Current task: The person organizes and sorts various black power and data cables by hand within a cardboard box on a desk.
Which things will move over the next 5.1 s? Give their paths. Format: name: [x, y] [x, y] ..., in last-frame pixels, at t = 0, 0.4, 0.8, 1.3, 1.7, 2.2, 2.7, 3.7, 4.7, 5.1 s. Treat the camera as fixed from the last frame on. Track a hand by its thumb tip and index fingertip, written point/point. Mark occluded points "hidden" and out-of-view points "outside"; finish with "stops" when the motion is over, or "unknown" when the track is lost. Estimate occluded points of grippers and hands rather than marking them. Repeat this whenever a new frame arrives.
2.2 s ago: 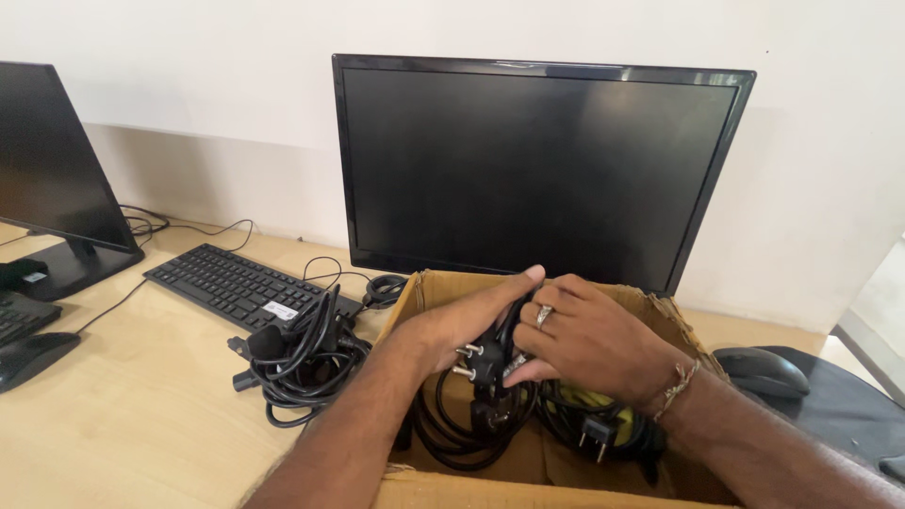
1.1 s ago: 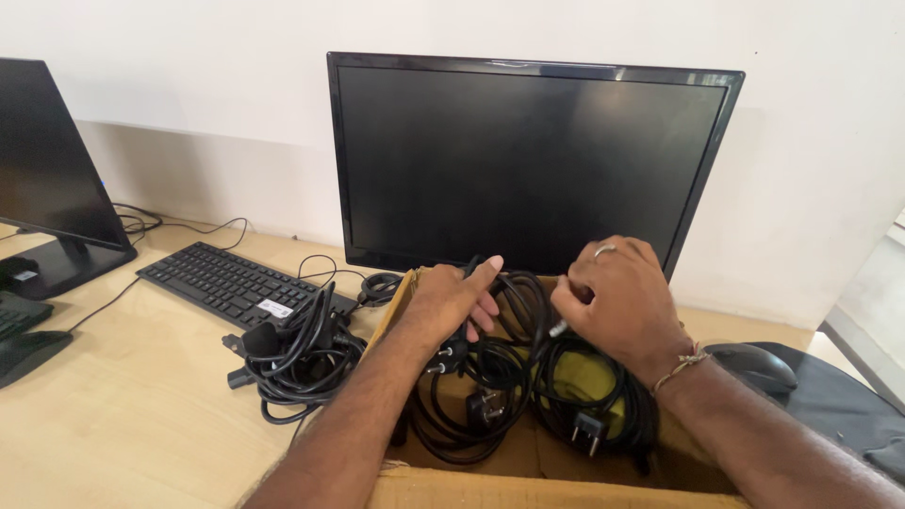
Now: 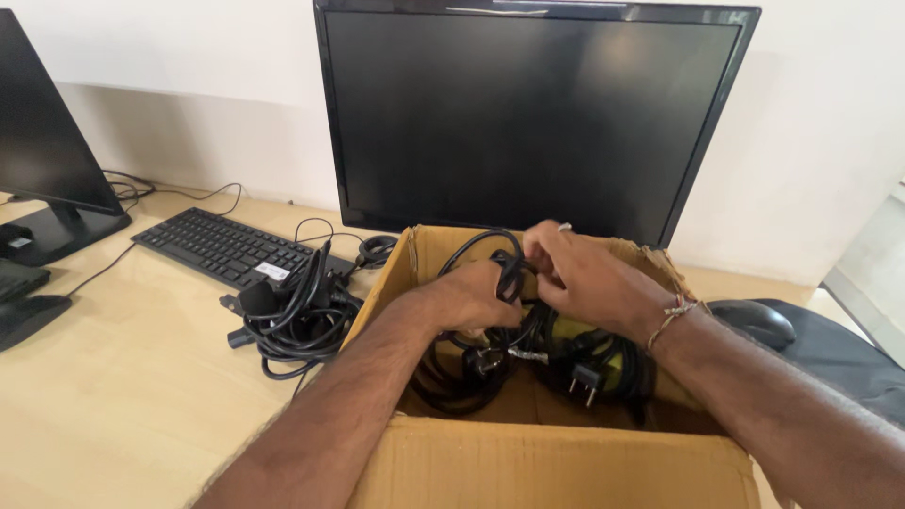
coiled black power cable with white label: [495, 283] [507, 297] [508, 294] [516, 260] [512, 274] [512, 280] [511, 250] [527, 316] [526, 318] [515, 325]
left hand: [518, 322]/[509, 318] [504, 355]/[505, 333] [506, 358]/[505, 332] [514, 267]/[516, 258] [528, 268]/[506, 263] [516, 216]/[518, 265] [510, 227]/[518, 235] [514, 295]/[496, 306] [511, 253]/[502, 286] [494, 296]/[494, 302]
right hand: [540, 282]/[532, 251] [532, 290]/[512, 279] [529, 290]/[513, 276] [539, 253]/[526, 244] [529, 261]/[528, 231] [541, 243]/[556, 227] [545, 242]/[569, 189] [521, 282]/[540, 235] [543, 266]/[537, 234] [526, 300]/[515, 269]

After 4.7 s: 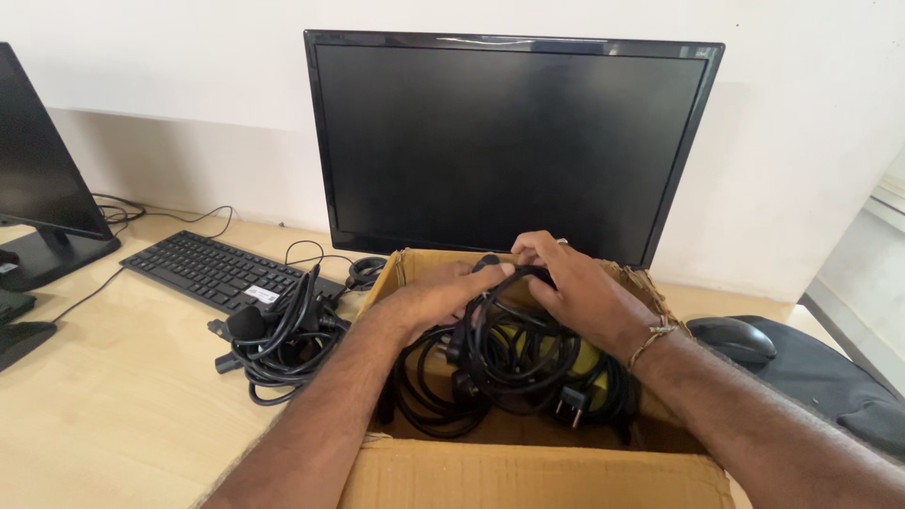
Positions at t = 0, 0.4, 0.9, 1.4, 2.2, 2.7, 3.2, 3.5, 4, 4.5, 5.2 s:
coiled black power cable with white label: [512, 332] [501, 340] [504, 354] [506, 309] [502, 319] [504, 334] [507, 343] [509, 336] [494, 311] [497, 303] [507, 287]
left hand: [497, 269]/[489, 301] [482, 311]/[481, 317] [508, 319]/[483, 341] [490, 291]/[491, 295] [491, 289]/[472, 319] [487, 305]/[479, 325] [510, 312]/[496, 326] [523, 301]/[510, 313] [491, 262]/[494, 286] [497, 283]/[490, 280] [489, 266]/[497, 274]
right hand: [527, 282]/[521, 251] [512, 315]/[502, 285] [512, 328]/[509, 319] [519, 274]/[517, 256] [525, 294]/[510, 251] [537, 299]/[491, 251] [506, 297]/[501, 247] [521, 270]/[525, 228] [506, 304]/[534, 306] [511, 282]/[520, 276] [535, 255]/[549, 229]

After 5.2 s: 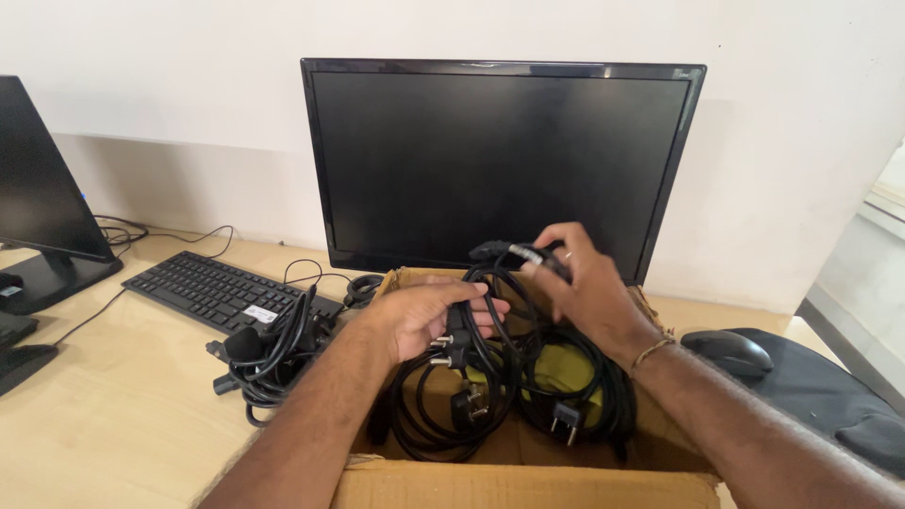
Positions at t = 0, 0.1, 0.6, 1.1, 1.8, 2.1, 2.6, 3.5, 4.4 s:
coiled black power cable with white label: [502, 304] [498, 308] [502, 299] [500, 312] [502, 307] [506, 307] [509, 311] [523, 289] [459, 332]
left hand: [484, 284]/[492, 291] [485, 285]/[493, 290] [474, 274]/[476, 285] [503, 302]/[503, 295] [457, 285]/[462, 297] [457, 285]/[463, 299] [484, 276]/[504, 285] [485, 269]/[508, 290] [438, 286]/[455, 310]
right hand: [528, 272]/[543, 247] [507, 307]/[518, 249] [536, 265]/[543, 219] [512, 286]/[508, 295] [545, 277]/[544, 281] [546, 274]/[545, 280] [507, 297]/[515, 288] [537, 279]/[525, 232] [476, 376]/[449, 311]

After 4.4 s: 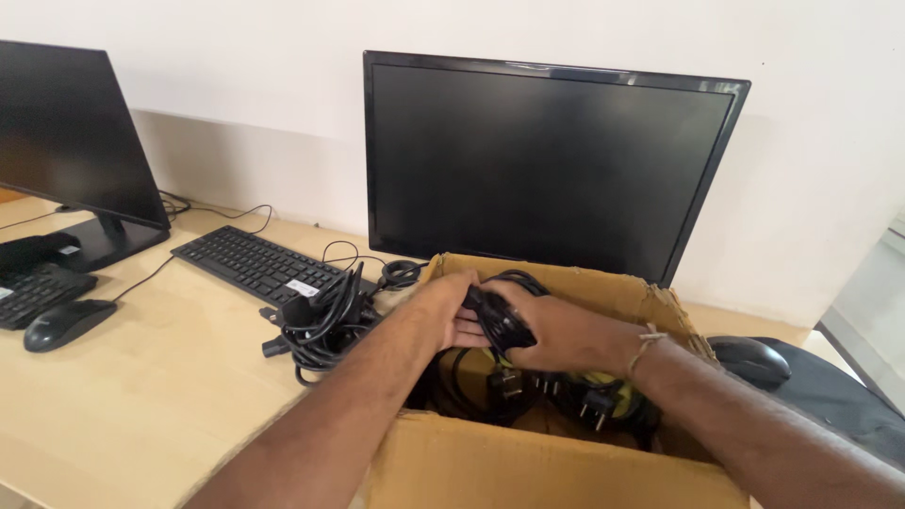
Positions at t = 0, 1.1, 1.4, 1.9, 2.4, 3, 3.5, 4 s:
coiled black power cable with white label: [502, 314] [490, 342] [485, 347] [485, 355] [466, 346] stops
bundled black power cable: [332, 305] [332, 305] [332, 305] [332, 305] [361, 286] [332, 291] [319, 217] [421, 214]
left hand: [476, 274]/[489, 298] [472, 372]/[468, 355] [470, 361]/[468, 338] [480, 342]/[482, 327] [360, 250]/[354, 243] [308, 255]/[313, 259] [277, 192]/[237, 186] [398, 190]/[367, 197]
right hand: [513, 356]/[488, 296] [521, 407]/[467, 381] [534, 380]/[493, 355] [499, 356]/[482, 339] [395, 277]/[363, 256] [335, 290]/[334, 283] [328, 212]/[336, 200] [439, 216]/[441, 205]

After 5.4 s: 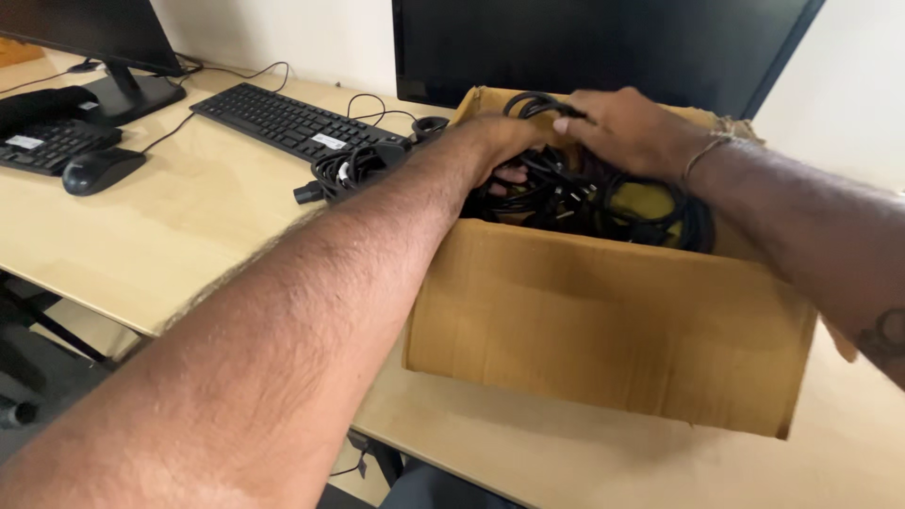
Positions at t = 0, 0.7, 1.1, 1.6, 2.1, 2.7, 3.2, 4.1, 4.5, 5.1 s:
bundled black power cable: [549, 134] [521, 132] [494, 150] [508, 129] [517, 130] [524, 131] [533, 127] [504, 142] [493, 146] [484, 146]
left hand: [564, 127]/[540, 145] [521, 115]/[511, 140] [488, 122]/[482, 162] [500, 108]/[491, 127] [510, 109]/[503, 127] [520, 83]/[514, 93] [529, 85]/[527, 98] [499, 104]/[476, 127] [484, 110]/[464, 133] [467, 98]/[451, 130]
right hand: [561, 119]/[572, 123] [528, 118]/[536, 120] [495, 130]/[511, 133] [517, 111]/[532, 131] [531, 117]/[546, 127] [533, 126]/[567, 153] [531, 112]/[528, 106] [506, 119]/[496, 109] [496, 122]/[489, 113] [491, 122]/[484, 113]

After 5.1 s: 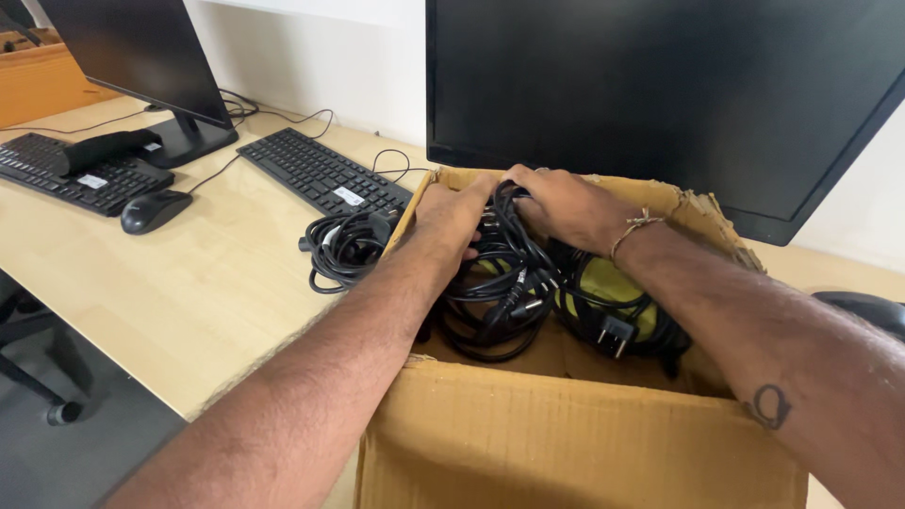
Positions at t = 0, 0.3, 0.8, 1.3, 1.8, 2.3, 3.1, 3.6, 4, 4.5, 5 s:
bundled black power cable: [512, 221] [524, 220] [530, 216] [526, 225] [530, 220] [533, 222] [535, 223] [535, 221] [536, 222] [540, 232] [543, 245]
left hand: [495, 176]/[478, 203] [529, 195]/[486, 189] [522, 197]/[459, 154] [524, 218]/[478, 179] [512, 215]/[494, 185] [509, 217]/[519, 193] [519, 215]/[504, 218] [545, 203]/[538, 219] [533, 190]/[536, 204] [544, 202]/[535, 218] [535, 246]/[533, 237]
right hand: [519, 203]/[513, 190] [530, 193]/[523, 187] [538, 202]/[538, 202] [527, 195]/[532, 195] [538, 190]/[523, 186] [537, 209]/[526, 181] [547, 211]/[532, 189] [547, 202]/[546, 188] [551, 208]/[552, 197] [548, 217]/[535, 198] [562, 241]/[570, 233]

